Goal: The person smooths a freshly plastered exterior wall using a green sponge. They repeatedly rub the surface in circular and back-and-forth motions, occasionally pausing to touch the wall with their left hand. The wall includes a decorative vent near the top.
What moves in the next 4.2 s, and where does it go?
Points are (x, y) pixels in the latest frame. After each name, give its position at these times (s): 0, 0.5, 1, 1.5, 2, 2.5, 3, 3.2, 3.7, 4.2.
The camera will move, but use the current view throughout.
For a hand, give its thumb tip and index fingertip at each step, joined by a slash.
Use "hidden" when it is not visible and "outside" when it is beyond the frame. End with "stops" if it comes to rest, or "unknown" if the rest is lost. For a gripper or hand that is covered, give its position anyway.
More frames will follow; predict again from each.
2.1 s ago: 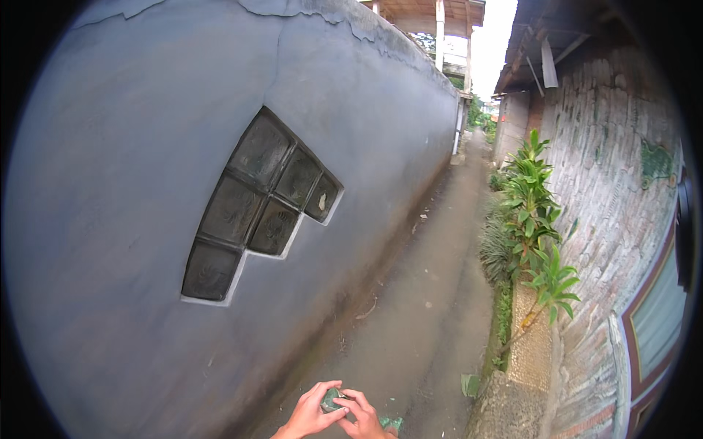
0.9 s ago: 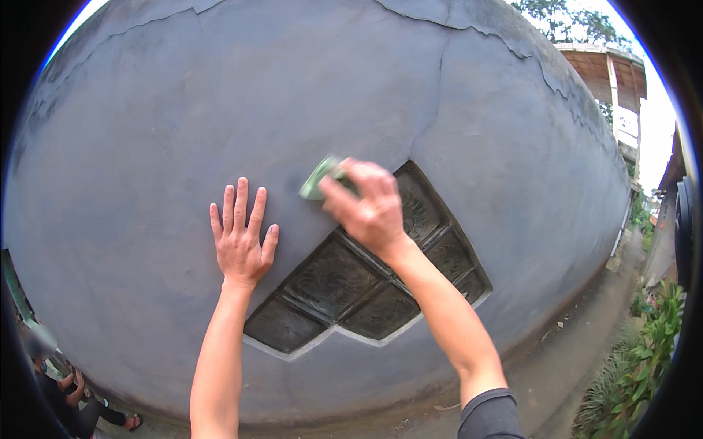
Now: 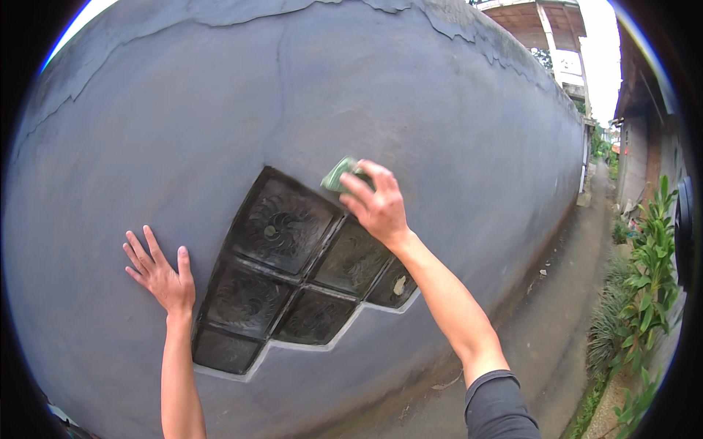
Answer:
green sponge: (346, 179) (389, 172) (435, 140) (439, 128) (451, 151) (452, 187) (450, 234) (443, 252) (412, 320) (417, 326)
left hand: (179, 247)/(149, 224) (338, 154)/(326, 121) (343, 159)/(327, 125) (376, 177)/(365, 142) (408, 173)/(398, 143) (411, 211)/(397, 186) (416, 238)/(408, 216) (412, 272)/(411, 250) (398, 314)/(390, 298) (382, 354)/(377, 346)
right hand: (343, 199)/(344, 176) (391, 190)/(390, 174) (409, 168)/(413, 148) (427, 142)/(434, 125) (448, 166)/(454, 152) (448, 200)/(453, 188) (443, 243)/(449, 232) (438, 262)/(444, 251) (415, 321)/(415, 321) (417, 332)/(419, 328)

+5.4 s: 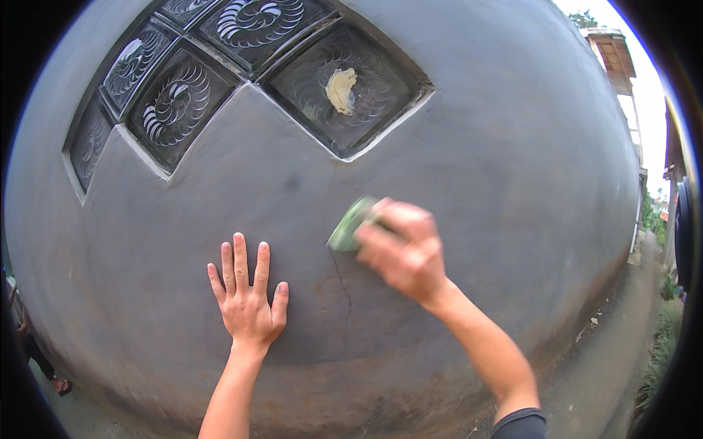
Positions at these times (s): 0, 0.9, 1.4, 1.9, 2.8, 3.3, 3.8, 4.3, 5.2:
green sponge: (357, 226) (358, 237) (423, 246) (460, 232) (487, 197) (451, 291) (447, 242) (446, 228) (469, 228)
right hand: (367, 250)/(365, 230) (357, 277)/(351, 265) (411, 270)/(418, 253) (445, 243)/(459, 225) (488, 216)/(491, 201) (457, 295)/(455, 286) (451, 261)/(452, 247) (452, 245)/(451, 232) (472, 245)/(476, 235)

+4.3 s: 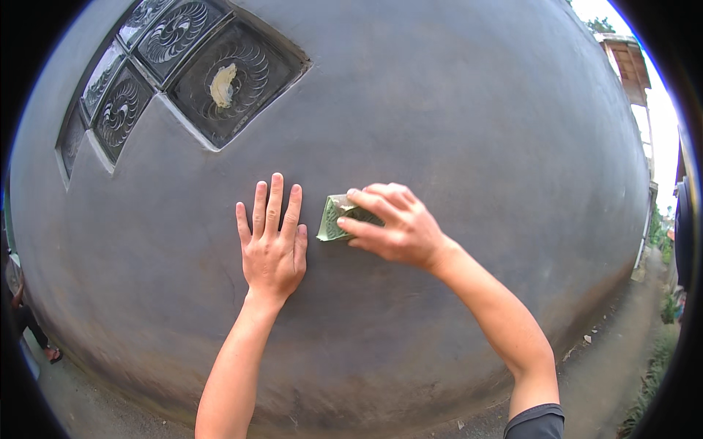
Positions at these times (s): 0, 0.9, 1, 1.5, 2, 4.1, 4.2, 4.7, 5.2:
green sponge: (343, 218) (377, 220) (366, 243) (343, 212) (359, 187) (465, 194) (397, 301) (458, 186) (445, 221)
right hand: (355, 239)/(345, 223) (385, 241)/(382, 229) (380, 256)/(375, 247) (357, 234)/(350, 219) (365, 214)/(362, 197) (455, 212)/(466, 197) (414, 281)/(409, 275) (439, 220)/(446, 205) (452, 236)/(456, 220)

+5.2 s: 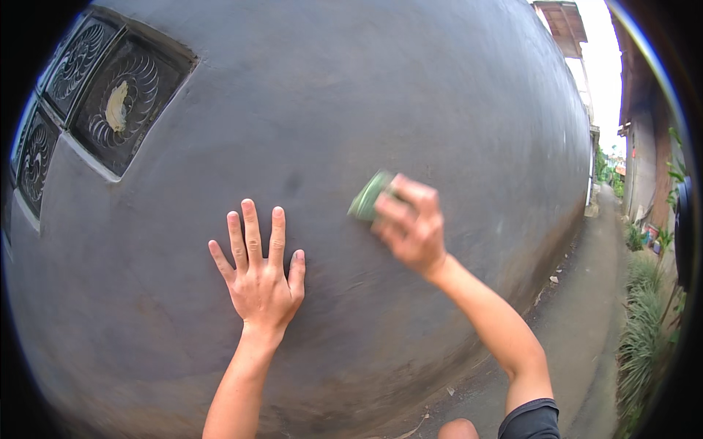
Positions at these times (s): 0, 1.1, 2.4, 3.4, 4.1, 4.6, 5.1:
green sponge: (376, 198) (395, 165) (381, 208) (412, 254) (411, 258) (446, 170) (410, 273)
left hand: (295, 252)/(278, 206) (314, 235)/(297, 194) (338, 230)/(326, 188) (358, 222)/(352, 179) (358, 227)/(346, 185) (361, 240)/(347, 201) unknown
right hand: (387, 212)/(387, 195) (406, 190)/(411, 175) (401, 218)/(400, 207) (418, 237)/(418, 229) (418, 247)/(415, 242) (430, 200)/(437, 183) (419, 262)/(416, 257)

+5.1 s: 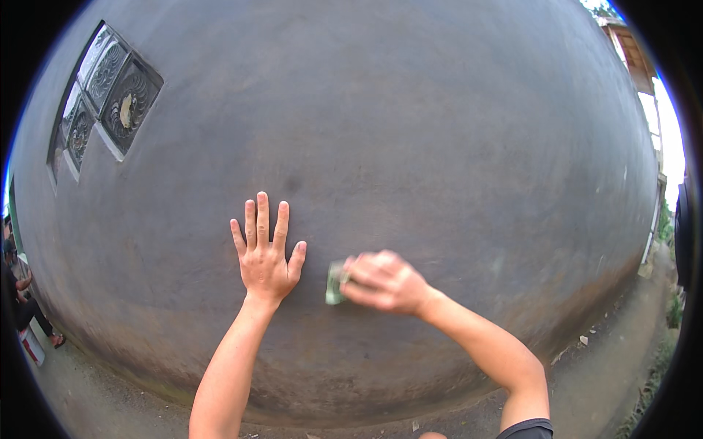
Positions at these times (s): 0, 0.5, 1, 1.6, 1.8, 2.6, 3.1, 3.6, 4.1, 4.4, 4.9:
green sponge: (343, 283) (395, 199) (390, 186) (438, 160) (357, 260) (359, 155) (312, 219) (336, 148) (353, 220) (418, 164) (363, 244)
right hand: (361, 276)/(353, 268) (402, 227)/(394, 217) (401, 211)/(400, 198) (411, 192)/(416, 170) (369, 260)/(362, 251) (355, 199)/(350, 178) (329, 221)/(318, 204) (340, 191)/(333, 170) (372, 235)/(367, 222) (404, 192)/(410, 174) (382, 247)/(374, 234)

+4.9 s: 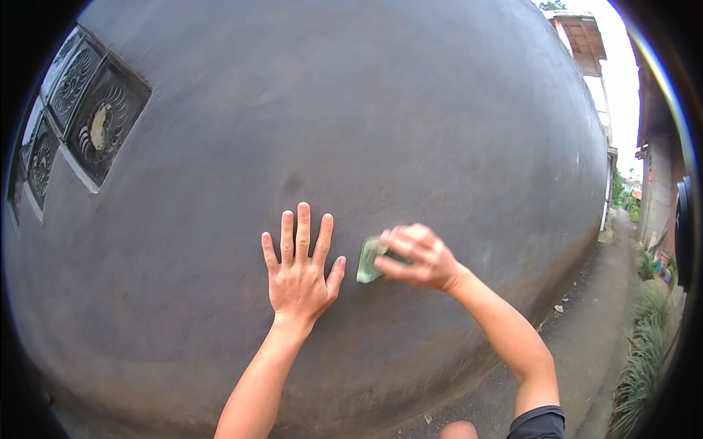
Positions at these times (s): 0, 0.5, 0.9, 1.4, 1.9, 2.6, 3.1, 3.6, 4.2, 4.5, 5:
green sponge: (376, 259) (431, 199) (413, 241) (428, 201) (440, 208) (432, 214) (419, 237) (453, 210) (460, 200) (434, 281) (451, 245)
right hand: (392, 258)/(388, 248) (428, 225)/(432, 209) (426, 242)/(425, 231) (437, 225)/(440, 211) (446, 233)/(447, 222) (440, 233)/(445, 218) (433, 248)/(434, 239) (455, 230)/(460, 219) (454, 229)/(462, 214) (444, 279)/(443, 272) (451, 266)/(453, 258)

